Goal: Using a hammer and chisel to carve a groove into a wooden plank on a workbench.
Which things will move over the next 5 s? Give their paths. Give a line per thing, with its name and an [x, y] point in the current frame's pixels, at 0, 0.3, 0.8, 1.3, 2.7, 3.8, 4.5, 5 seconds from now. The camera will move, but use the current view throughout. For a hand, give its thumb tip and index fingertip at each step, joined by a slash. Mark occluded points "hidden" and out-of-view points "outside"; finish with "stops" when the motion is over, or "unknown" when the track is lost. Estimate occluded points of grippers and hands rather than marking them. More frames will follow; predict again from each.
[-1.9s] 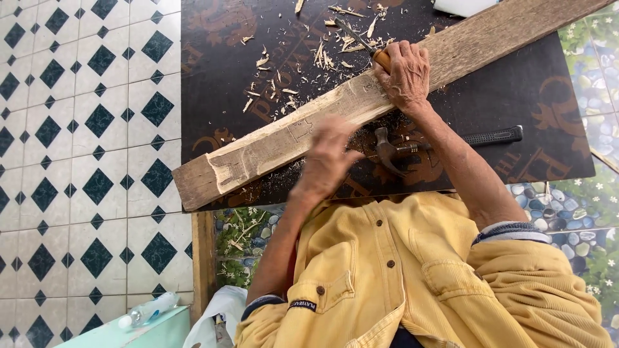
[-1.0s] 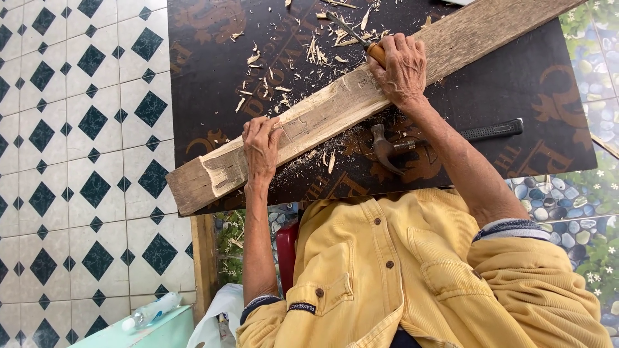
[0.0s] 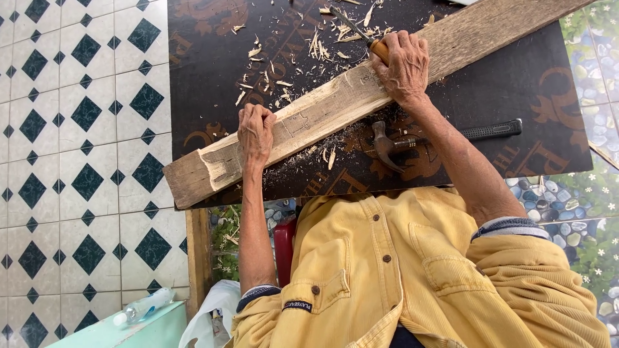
left hand: [271, 116]/[267, 120] [269, 115]/[266, 119] [263, 111]/[262, 118] [278, 122]/[275, 120] [264, 117]/[264, 121] [255, 109]/[257, 114] stops

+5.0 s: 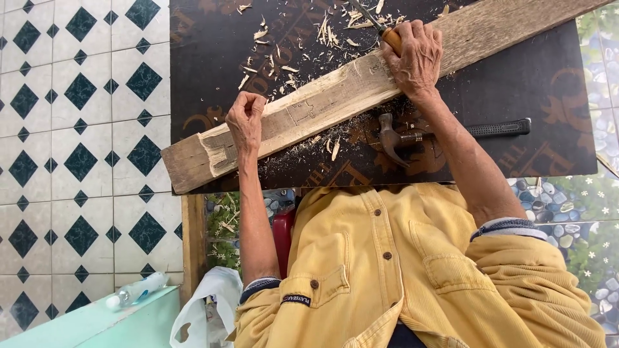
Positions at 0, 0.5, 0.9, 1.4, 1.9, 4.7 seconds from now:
long carved wooden plank: [383, 74] [382, 76] [381, 77] [382, 77] [381, 76] [371, 85]
left hand: [260, 97]/[261, 104] [260, 97]/[261, 105] [261, 97]/[262, 104] [261, 98]/[263, 103] [262, 97]/[263, 104] [174, 148]/[175, 144]

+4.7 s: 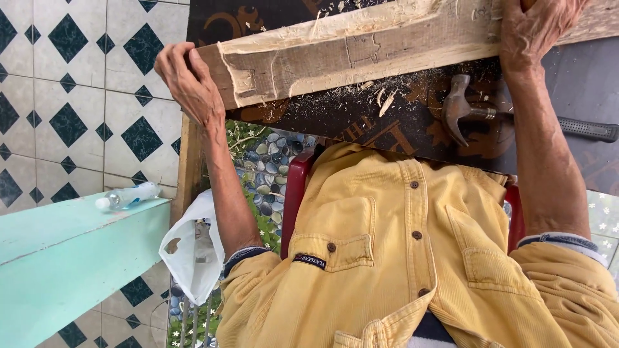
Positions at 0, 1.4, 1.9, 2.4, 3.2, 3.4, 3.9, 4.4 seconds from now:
long carved wooden plank: [464, 29] [487, 42] [490, 44] [484, 45] [482, 46] [483, 46] [483, 49] [480, 50]
chisel with orange handle: hidden [547, 23] [542, 24] [545, 16] [551, 32] [550, 31] [538, 3] [535, 4]
left hand: [191, 51]/[193, 46] [367, 94]/[354, 71] [352, 75]/[344, 72] [377, 105]/[370, 82] [340, 80]/[316, 55] [347, 74]/[326, 52] [362, 83]/[358, 67] [358, 79]/[357, 74]

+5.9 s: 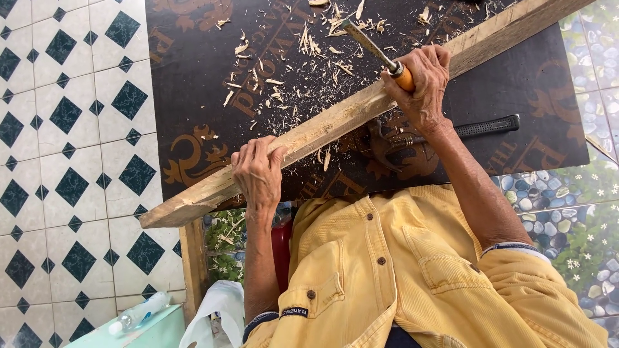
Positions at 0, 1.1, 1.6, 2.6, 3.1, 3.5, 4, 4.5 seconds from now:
long carved wooden plank: [372, 101] [367, 101] [362, 104] [358, 102] [363, 93] [359, 94] [358, 97] [381, 99]
chisel with orange handle: [391, 65] [415, 71] [419, 64] [418, 61] [393, 60] [374, 60] [349, 59] [382, 58]
left hand: [286, 145]/[273, 138] [221, 175]/[212, 163] [204, 188]/[191, 177] [199, 192]/[172, 182] [178, 161]/[180, 164] [187, 163]/[185, 164] [186, 170]/[179, 168] [204, 158]/[198, 159]
right hand: [382, 72]/[395, 71] [395, 66]/[415, 70] [402, 66]/[421, 55] [398, 61]/[406, 61] unknown

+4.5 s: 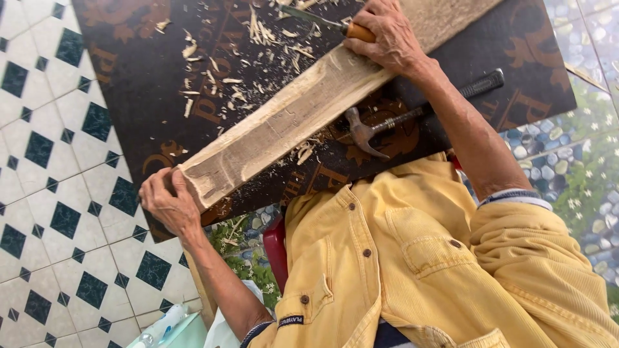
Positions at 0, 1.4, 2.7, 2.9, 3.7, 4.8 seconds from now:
long carved wooden plank: [346, 72] [348, 77] [346, 90] [346, 91] [346, 85] [349, 80]
chisel with orange handle: [339, 27] [343, 26] [390, 34] [397, 35] [387, 24] [372, 34]
left hand: [176, 169]/[171, 172] [162, 179]/[166, 179] [167, 215]/[158, 206] [169, 218]/[160, 208] [163, 207]/[159, 194] [158, 201]/[156, 189]
right hand: [346, 41]/[352, 29] [349, 43]/[361, 33] [373, 52]/[383, 38] [380, 55]/[388, 39] [374, 41]/[378, 32] [359, 48]/[375, 40]

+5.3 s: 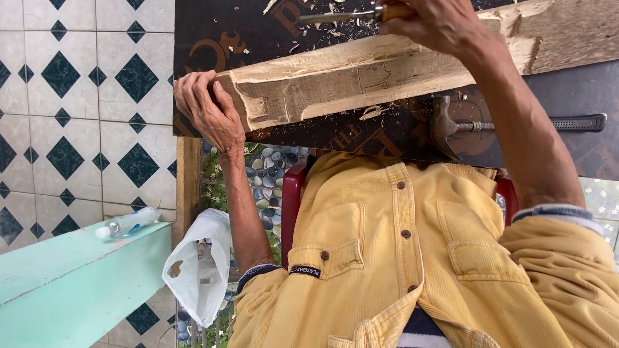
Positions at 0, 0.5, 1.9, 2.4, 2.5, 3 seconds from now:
long carved wooden plank: [479, 46] [476, 47] [475, 44] [478, 47] [480, 47] [463, 51]
chisel with orange handle: [427, 16] [346, 13] [362, 5] stops
left hand: [214, 85]/[214, 75] [216, 78]/[216, 72] [213, 77]/[215, 70] [214, 78]/[215, 72] [215, 78]/[215, 73] [220, 74]/[219, 73]

